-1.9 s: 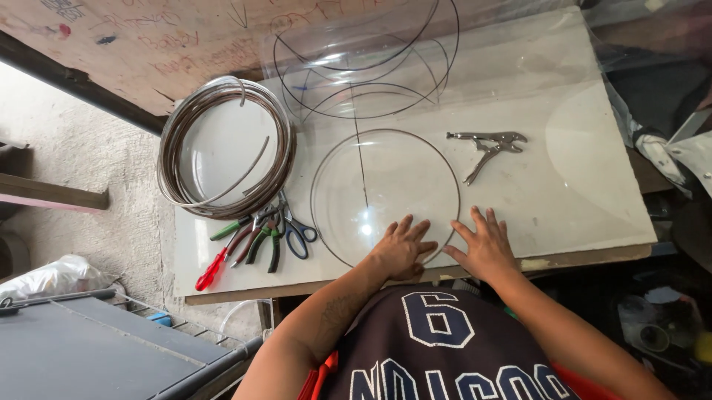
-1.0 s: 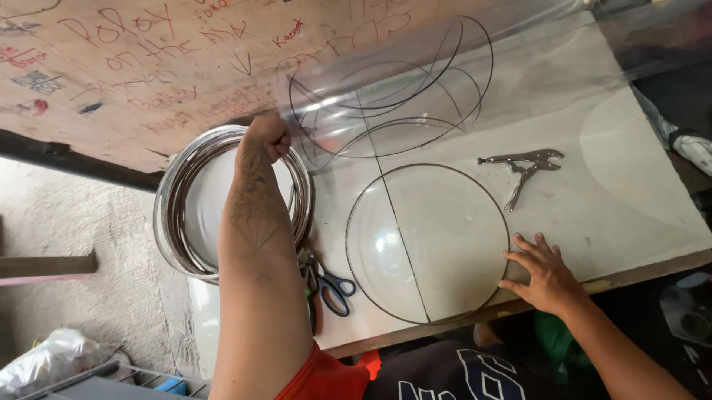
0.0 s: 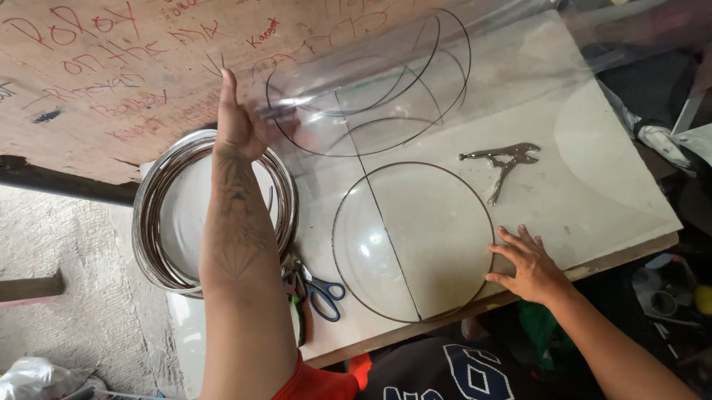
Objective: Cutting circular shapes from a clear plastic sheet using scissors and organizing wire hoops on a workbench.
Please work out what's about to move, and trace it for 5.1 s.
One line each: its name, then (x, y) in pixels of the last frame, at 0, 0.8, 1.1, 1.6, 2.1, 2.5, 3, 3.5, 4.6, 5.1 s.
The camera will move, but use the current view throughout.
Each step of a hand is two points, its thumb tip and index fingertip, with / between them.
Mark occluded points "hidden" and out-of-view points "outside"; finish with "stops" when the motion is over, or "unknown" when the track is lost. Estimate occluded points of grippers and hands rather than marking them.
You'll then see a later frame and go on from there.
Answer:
clear plastic sheet with drawn circles: (417, 117) (418, 116) (414, 118) (410, 115) (412, 96) (412, 113) (415, 118) (422, 124) (427, 128) (442, 154)
thin wire hoop: (413, 242) (413, 242) (413, 242) (413, 242) (413, 242) (413, 242) (418, 249) (425, 259) (436, 257) (438, 236)
left hand: (222, 71)/(276, 85) (256, 109)/(258, 115) (238, 111)/(250, 106) (261, 82)/(262, 86) (267, 90)/(267, 81) (265, 98)/(250, 86) (411, 206)/(415, 177) (428, 191)/(400, 160) (424, 200)/(399, 153) (424, 191)/(394, 149)
right hand: (487, 278)/(490, 248) (486, 276)/(488, 247) (487, 276)/(489, 248) (490, 277)/(489, 247) (488, 276)/(489, 246) (489, 280)/(491, 249) (493, 283)/(495, 253) (502, 284)/(504, 255) (514, 276)/(513, 241) (513, 257)/(513, 232)

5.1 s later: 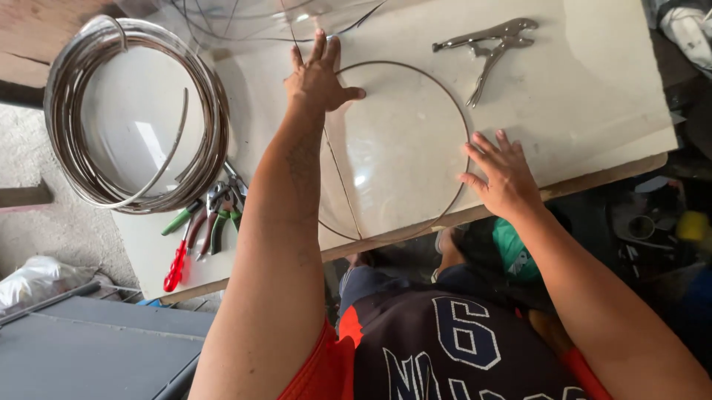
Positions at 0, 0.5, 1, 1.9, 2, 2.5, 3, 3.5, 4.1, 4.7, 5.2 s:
clear plastic sheet with drawn circles: (389, 44) (387, 55) (391, 43) (380, 2) (377, 4) (377, 6) (365, 12) (366, 19) stops
thin wire hoop: (384, 150) (377, 145) (375, 134) (373, 138) (373, 138) (373, 139) (375, 140) (373, 140) (372, 141) (373, 142) (368, 139)
silver locking pliers: (491, 47) (491, 47) (491, 47) (523, 58) (526, 61) (527, 53) stops
left hand: (366, 95)/(332, 37) (363, 94)/(333, 36) (359, 95)/(334, 35) (360, 93)/(335, 35) (360, 95)/(335, 36) (357, 95)/(332, 37) (352, 101)/(327, 51) (294, 155)/(267, 140) (341, 224)/(309, 197) (347, 231)/(313, 199) (348, 229)/(315, 199)
right hand: (461, 177)/(467, 148) (446, 186)/(458, 153) (449, 164)/(458, 149) (554, 96)/(573, 84) (557, 99)/(575, 86) (434, 194)/(452, 126) (438, 195)/(457, 122) (437, 195)/(458, 123) (437, 196)/(456, 122) (442, 199)/(453, 123) (440, 200)/(459, 122)

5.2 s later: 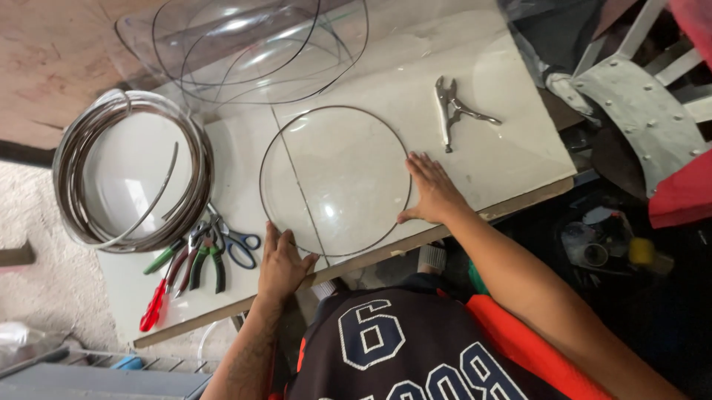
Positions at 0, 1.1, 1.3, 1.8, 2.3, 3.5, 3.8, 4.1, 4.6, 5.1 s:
left hand: (319, 257)/(290, 232) (317, 255)/(279, 228) (317, 257)/(278, 229) (317, 256)/(278, 229) (318, 256)/(279, 229) (317, 256)/(279, 228) (319, 255)/(279, 228) (318, 255)/(280, 229) (316, 254)/(280, 227) (299, 65)/(294, 86)

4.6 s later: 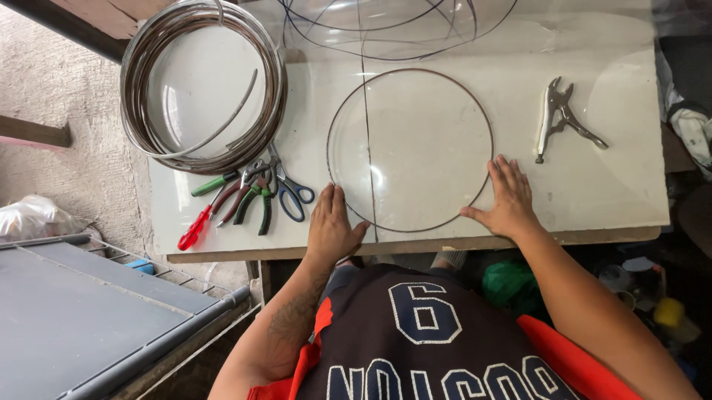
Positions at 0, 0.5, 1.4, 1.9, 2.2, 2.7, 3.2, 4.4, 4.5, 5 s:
clear plastic sheet with drawn circles: (425, 56) (432, 42) (431, 44) (435, 47) (435, 47) (435, 47) (435, 47) (438, 42) stops
thin wire hoop: (409, 150) (409, 150) (409, 150) (409, 150) (409, 150) (409, 150) (409, 150) (409, 150) (409, 150) (403, 174)
left hand: (369, 226)/(339, 188) (417, 21)/(399, 43) (413, 40)/(404, 40) (372, 211)/(362, 182) (374, 240)/(355, 210) (371, 244)/(353, 212) (374, 248)/(351, 212) outside outside (349, 184)/(337, 174)
right hand: (459, 213)/(491, 163) (463, 214)/(492, 163) (459, 213)/(488, 158) (457, 216)/(487, 164) (456, 223)/(487, 169) (473, 215)/(504, 175) (459, 223)/(479, 190) (465, 227)/(497, 177) (461, 229)/(500, 182) (475, 201)/(491, 201)

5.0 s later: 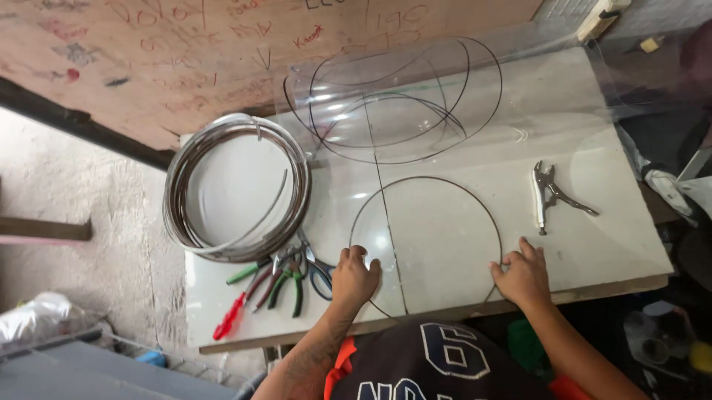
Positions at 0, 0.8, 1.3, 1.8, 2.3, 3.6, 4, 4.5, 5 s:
thin wire hoop: (426, 251) (327, 266) (198, 177) (221, 191) (226, 188) (230, 182) stops
silver locking pliers: (551, 193) (551, 193) (551, 193) (551, 193) (551, 193) (386, 273) (252, 284) (196, 299) (213, 294)
left hand: (376, 263)/(363, 255) (277, 272)/(273, 248) (103, 233)/(95, 219) (161, 241)/(149, 228) (190, 246)/(174, 241) (387, 276)/(388, 270) (267, 296)/(261, 294) (193, 301)/(192, 289) (254, 290)/(258, 291)
right hand: (492, 267)/(507, 265) (492, 262)/(510, 257) (477, 258)/(504, 255) (473, 263)/(498, 269) (495, 246)/(510, 242) (405, 292)/(392, 273) (425, 304)/(418, 287) (447, 289)/(446, 275) (448, 291)/(446, 278)

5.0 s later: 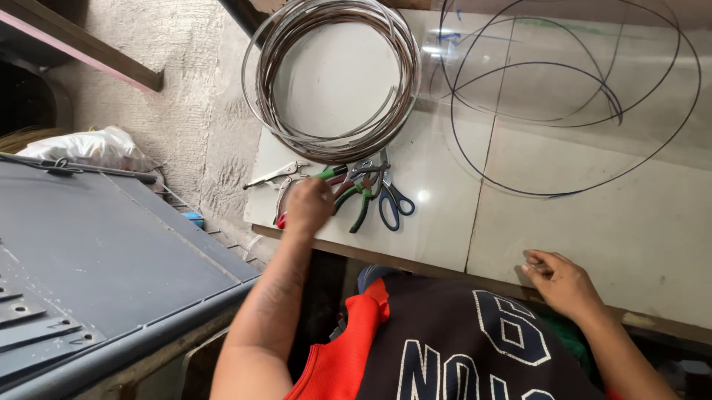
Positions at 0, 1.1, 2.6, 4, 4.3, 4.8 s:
clear plastic sheet with drawn circles: (584, 122) (584, 122) (584, 122) (568, 117) (562, 106) (543, 120)
blue-handled scissors: (389, 194) (389, 190) (544, 274) (429, 222) (431, 235) (411, 248)
left hand: (326, 191)/(329, 193) (408, 222)/(393, 209) (518, 321)/(508, 303) (434, 268)/(416, 244) (436, 281)/(415, 253) (427, 293)/(401, 264)
right hand: (526, 268)/(526, 255) (535, 285)/(537, 268) (529, 277)/(511, 268) (572, 308)/(554, 299) (581, 310)/(551, 286) (519, 289)/(508, 274)

